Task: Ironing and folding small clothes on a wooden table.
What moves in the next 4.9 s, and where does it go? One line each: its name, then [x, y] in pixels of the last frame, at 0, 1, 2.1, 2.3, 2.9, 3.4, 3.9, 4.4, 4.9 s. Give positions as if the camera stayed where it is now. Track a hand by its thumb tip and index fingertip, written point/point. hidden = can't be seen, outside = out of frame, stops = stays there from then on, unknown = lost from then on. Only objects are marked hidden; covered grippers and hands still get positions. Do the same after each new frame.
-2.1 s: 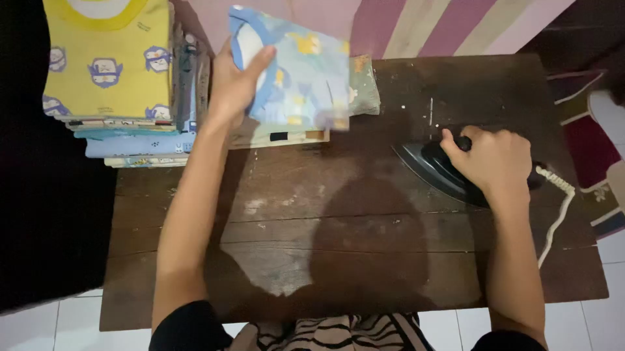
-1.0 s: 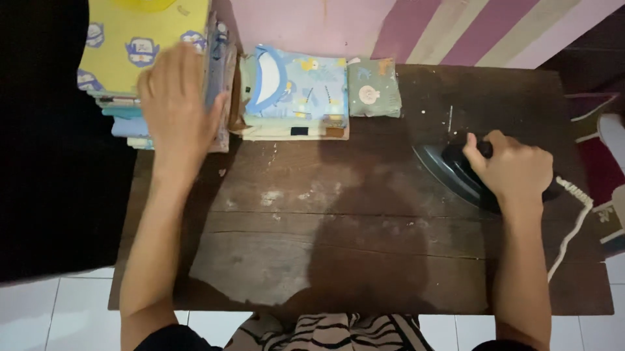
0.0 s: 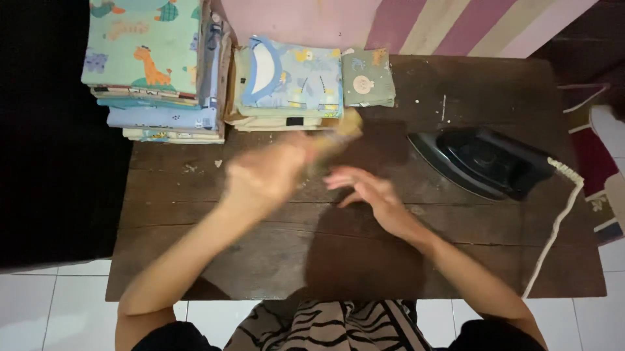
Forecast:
yellow penguin-print baby shirt: [332, 139] [366, 175] [365, 202] [366, 202] [365, 204] [364, 201] [366, 223] [364, 225] [368, 209]
left hand: [311, 151]/[298, 146] [352, 169]/[365, 215] [281, 190]/[268, 157] [303, 190]/[298, 161] [309, 191]/[301, 179] [303, 188]/[294, 189] [312, 230]/[320, 225] [299, 207]/[298, 206] [297, 108]/[294, 104]
right hand: [361, 187]/[335, 172] [353, 190]/[390, 134] [447, 190]/[461, 169] [440, 202]/[439, 192] [430, 217]/[436, 207] [438, 232]/[437, 224] [444, 244]/[432, 228] [438, 189]/[428, 175] [477, 121]/[497, 108]

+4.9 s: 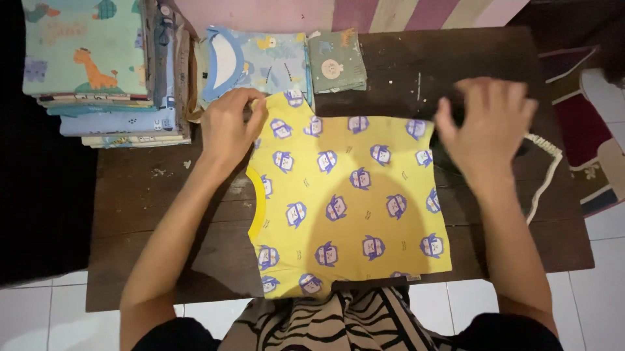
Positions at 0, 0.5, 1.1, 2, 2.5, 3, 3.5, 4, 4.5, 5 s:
black clothes iron: [464, 141] [469, 116] [371, 186] [390, 167] [390, 144] [330, 164] [343, 165] [429, 168] [375, 190] [365, 161]
left hand: [261, 102]/[257, 98] [272, 142]/[269, 135] [257, 150]/[268, 141] [255, 152]/[265, 133] [254, 154]/[261, 127] [252, 160]/[257, 129] [250, 151]/[259, 132] [257, 152]/[256, 128] [252, 147]/[264, 140] [250, 149]/[261, 137]
right hand: [447, 100]/[466, 84] [474, 67]/[505, 91] [364, 180]/[385, 175] [380, 157]/[407, 158] [382, 110]/[408, 122] [309, 142]/[341, 148] [318, 140]/[355, 149] [426, 122]/[462, 144] [358, 191]/[384, 181] [339, 133]/[373, 146]

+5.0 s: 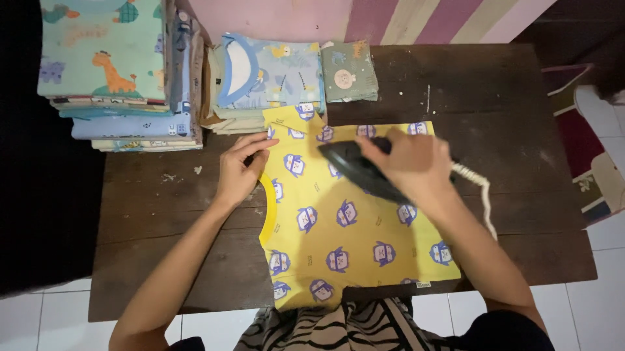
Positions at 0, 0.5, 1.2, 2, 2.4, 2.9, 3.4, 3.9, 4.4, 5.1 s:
black clothes iron: [383, 169] [322, 175] [344, 200] [342, 179] [316, 172] [377, 183] [416, 179] [437, 196] [400, 181] [374, 215]
left hand: [265, 154]/[277, 142] [257, 151]/[269, 136] [249, 159]/[268, 134] [259, 155]/[271, 135] [255, 153]/[269, 136] [265, 152]/[273, 136] [263, 150]/[272, 133] [263, 150]/[275, 132] [262, 150]/[272, 142] [263, 151]/[272, 141]
right hand: [356, 141]/[388, 153] [285, 156]/[328, 155] [312, 180]/[352, 182] [313, 157]/[353, 158] [283, 152]/[324, 147] [355, 155]/[391, 160] [403, 143]/[439, 158] [422, 169]/[455, 174] [380, 171]/[415, 162] [364, 230]/[388, 212]

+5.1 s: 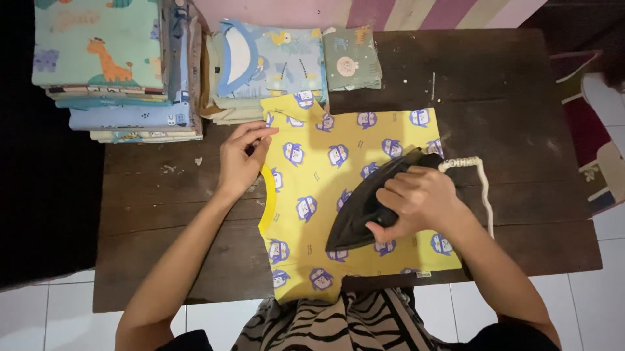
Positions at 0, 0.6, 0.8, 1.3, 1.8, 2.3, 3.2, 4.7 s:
black clothes iron: [381, 205] [349, 158] [328, 158] [355, 183] [355, 205] [365, 200] [346, 216] [394, 168]
left hand: [268, 140]/[277, 130] [264, 139]/[277, 130] [262, 137]/[277, 128] [282, 151]/[283, 137] [303, 169]/[285, 133] [299, 167]/[282, 132] [292, 157]/[282, 125] [279, 141]/[283, 127]
right hand: [371, 220]/[394, 201] [323, 140]/[358, 134] [295, 135]/[331, 132] [330, 167]/[365, 160] [335, 212]/[362, 195] [346, 204]/[373, 189] [327, 229]/[349, 209] [373, 159]/[402, 150]

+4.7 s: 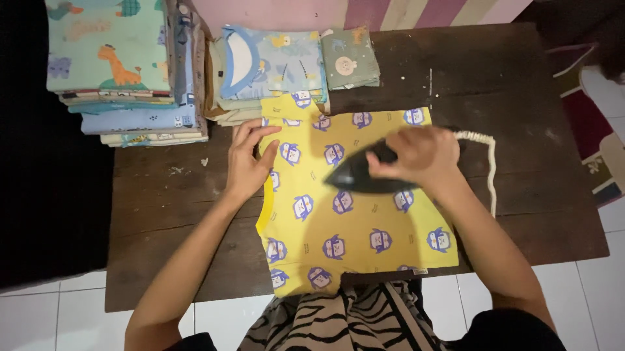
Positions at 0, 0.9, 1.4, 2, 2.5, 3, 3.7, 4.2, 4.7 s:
black clothes iron: [391, 166] [322, 154] [361, 171] [395, 182] [416, 137] [399, 206] [427, 219] [400, 227] [401, 218]
left hand: [277, 143]/[280, 129] [259, 143]/[275, 126] [271, 146]/[274, 124] [269, 146]/[272, 124] [282, 157]/[283, 137] [315, 190]/[320, 169] [318, 193]/[320, 169] stops
right hand: [369, 158]/[398, 147] [290, 127]/[325, 135] [333, 147]/[366, 155] [376, 169]/[407, 163] [396, 104]/[424, 108] [386, 198]/[409, 196] [413, 222]/[439, 219] [385, 240]/[407, 229] [386, 231]/[410, 222]

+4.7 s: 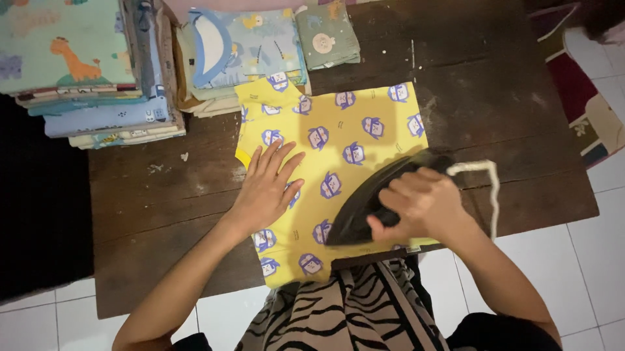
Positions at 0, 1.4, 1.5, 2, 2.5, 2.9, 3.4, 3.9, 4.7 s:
black clothes iron: [387, 200] [419, 130] [418, 119] [369, 179] [356, 129] [321, 137] [317, 154] [340, 192] [349, 188]
left hand: [301, 182]/[304, 156] [298, 172]/[279, 140] [298, 172]/[278, 140] [283, 162]/[264, 134] [275, 159]/[258, 133] [243, 144]/[233, 120] [238, 149]/[240, 121] [279, 163]/[286, 148] [276, 162]/[285, 147]
right hand: [373, 214]/[396, 203] [413, 87]/[434, 102] [412, 75]/[435, 88] [362, 200]/[383, 182] [336, 99]/[363, 106] [290, 108]/[323, 113] [307, 126]/[287, 112] [326, 188]/[347, 180] [332, 191]/[352, 181]

